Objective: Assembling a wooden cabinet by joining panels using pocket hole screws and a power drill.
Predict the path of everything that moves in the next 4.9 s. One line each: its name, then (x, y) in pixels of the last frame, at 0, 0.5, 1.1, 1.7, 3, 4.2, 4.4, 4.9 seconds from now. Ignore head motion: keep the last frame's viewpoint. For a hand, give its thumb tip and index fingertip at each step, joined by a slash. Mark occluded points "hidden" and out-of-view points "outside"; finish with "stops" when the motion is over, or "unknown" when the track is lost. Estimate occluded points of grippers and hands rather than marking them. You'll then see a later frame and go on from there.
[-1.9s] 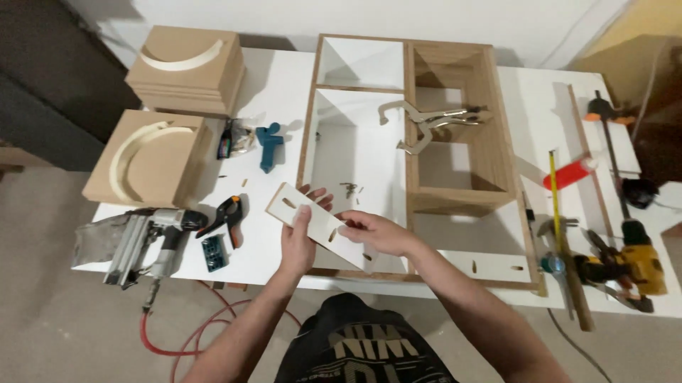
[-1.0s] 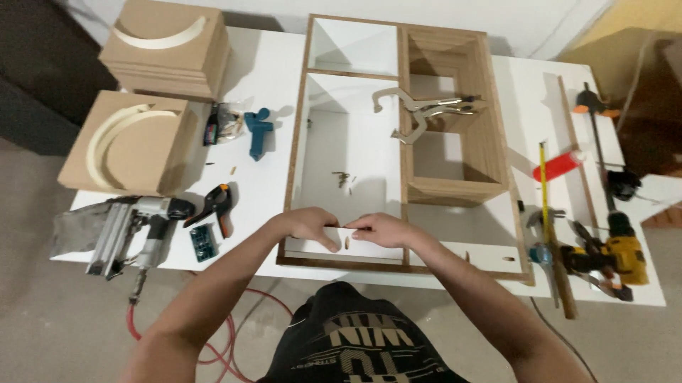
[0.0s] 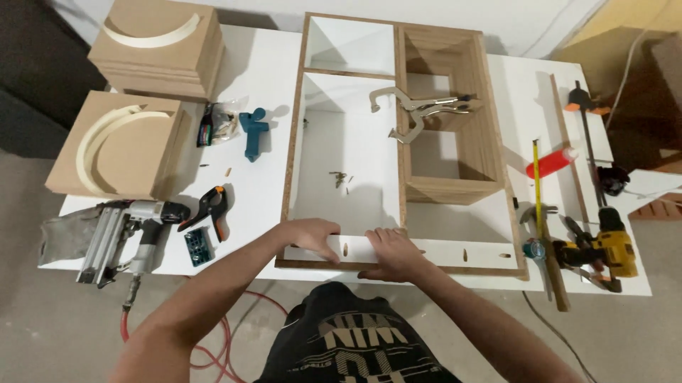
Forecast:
white wooden rail with pocket holes: (346, 248) (355, 244) (330, 244) (345, 247) (350, 253) (358, 244) stops
metal locking C-clamp: (417, 109) (417, 109) (417, 109) (416, 110) (413, 237) (405, 257) stops
left hand: (345, 266)/(345, 233) (344, 260)/(345, 252) (319, 262)/(316, 248) (343, 263)/(329, 229) (395, 260)/(395, 238) (355, 260)/(341, 239) stops
right hand: (359, 278)/(366, 239) (512, 220)/(511, 218) (511, 229)/(513, 225) (456, 124)/(448, 103) (443, 271)/(410, 266) (444, 278)/(422, 283) stops

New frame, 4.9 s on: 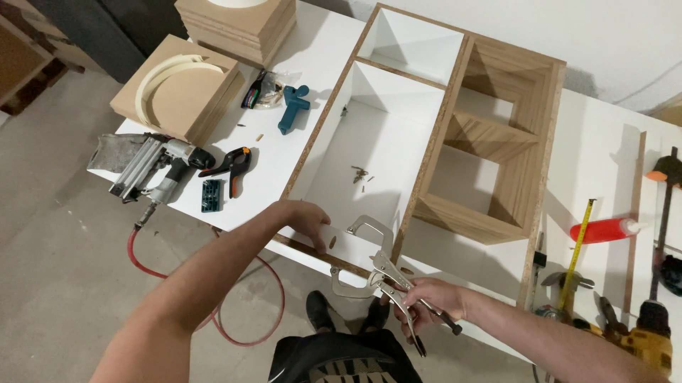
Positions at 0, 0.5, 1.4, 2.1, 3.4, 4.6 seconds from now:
white wooden rail with pocket holes: (335, 240) (339, 244) (338, 245) (333, 246) (314, 245) (314, 245)
left hand: (324, 254)/(321, 235) (329, 258)/(331, 237) (330, 261)/(332, 233) (309, 254)/(314, 240) (309, 266)/(322, 238) (310, 266)/(320, 238)
right hand: (404, 305)/(383, 305) (401, 303)/(389, 303) (393, 297)/(386, 310) (409, 306)/(415, 328) (321, 272)/(329, 247) (319, 267)/(326, 245)

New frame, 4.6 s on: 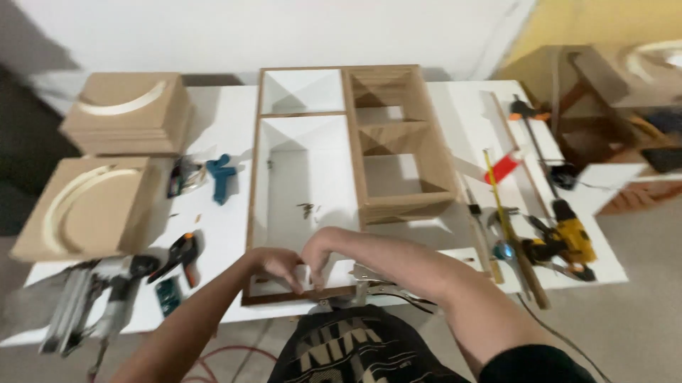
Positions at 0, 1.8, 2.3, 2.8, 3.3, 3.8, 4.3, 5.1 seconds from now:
yellow cordless drill: (573, 235) (615, 232) (581, 252) (539, 277) (368, 166) (325, 171) (316, 178) (314, 181)
small pocket hole screw: hidden hidden outside outside (344, 290) (318, 270) hidden hidden
left hand: (311, 294)/(306, 270) (387, 308)/(377, 298) outside outside (348, 294)/(346, 292) (324, 273)/(317, 268) (311, 278)/(299, 288) (325, 287)/(325, 306)
right hand: (318, 293)/(314, 274) (596, 241)/(587, 225) unknown

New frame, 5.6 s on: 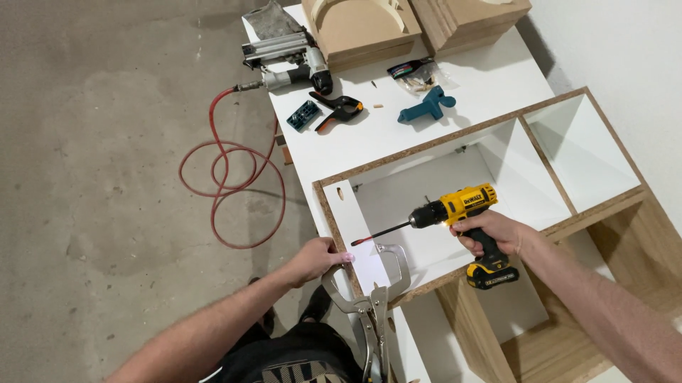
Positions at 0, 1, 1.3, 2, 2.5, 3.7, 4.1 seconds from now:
yellow cordless drill: (461, 203) (495, 202) (566, 318) outside outside outside outside
left hand: (353, 257)/(337, 263) (356, 254)/(335, 265) (350, 264)/(333, 270) (344, 262)/(336, 269) (340, 279)/(333, 284) (368, 353)/(377, 352) (354, 351)/(382, 347)
right hand: (453, 229)/(455, 233) (484, 227)/(483, 229) (515, 298)/(512, 314) outside outside outside outside

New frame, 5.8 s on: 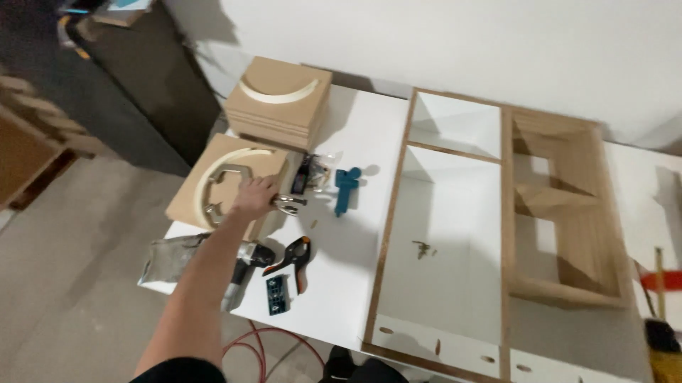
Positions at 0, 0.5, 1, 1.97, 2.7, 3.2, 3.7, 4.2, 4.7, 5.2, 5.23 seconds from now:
yellow cordless drill: (667, 362) (667, 362) (667, 362) hidden hidden outside outside outside stops
small pocket hole screw: hidden hidden hidden outside outside outside (393, 340) (387, 342) (387, 337) hidden hidden
left hand: (278, 208)/(276, 190) (368, 232)/(370, 227) (419, 249)/(414, 247) outside outside (385, 350)/(364, 338) (385, 347)/(375, 356) (379, 371)/(383, 329) (381, 371)/(380, 330) (380, 347)/(371, 331) (380, 348)/(373, 332)

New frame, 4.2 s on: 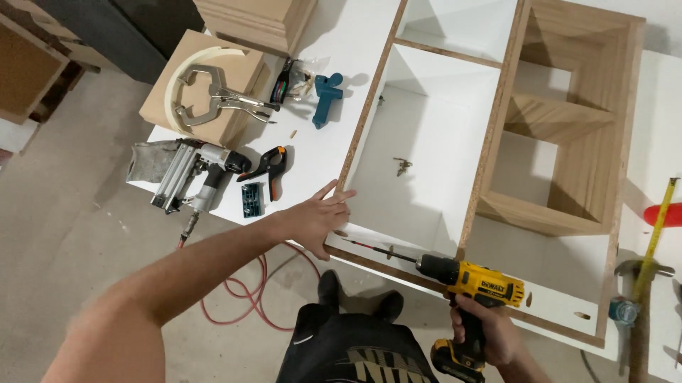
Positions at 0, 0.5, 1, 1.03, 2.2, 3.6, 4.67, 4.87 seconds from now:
yellow cordless drill: (481, 283) (477, 281) (476, 282) (476, 283) (465, 274) (450, 274) (454, 279) (501, 326)
left hand: (329, 260)/(338, 226) (330, 260)/(335, 225) (330, 239)/(325, 226) (330, 239)/(327, 226) (324, 258)/(333, 228) (316, 260)/(327, 226) (317, 259)/(323, 229) (332, 246)/(326, 226)
right hand: (458, 299)/(454, 304) (451, 296)/(444, 296) (450, 296)/(443, 297) (450, 296)/(444, 298) (435, 289)/(441, 301) (420, 289)/(419, 292) (426, 294)/(432, 301) (463, 328)/(457, 320)

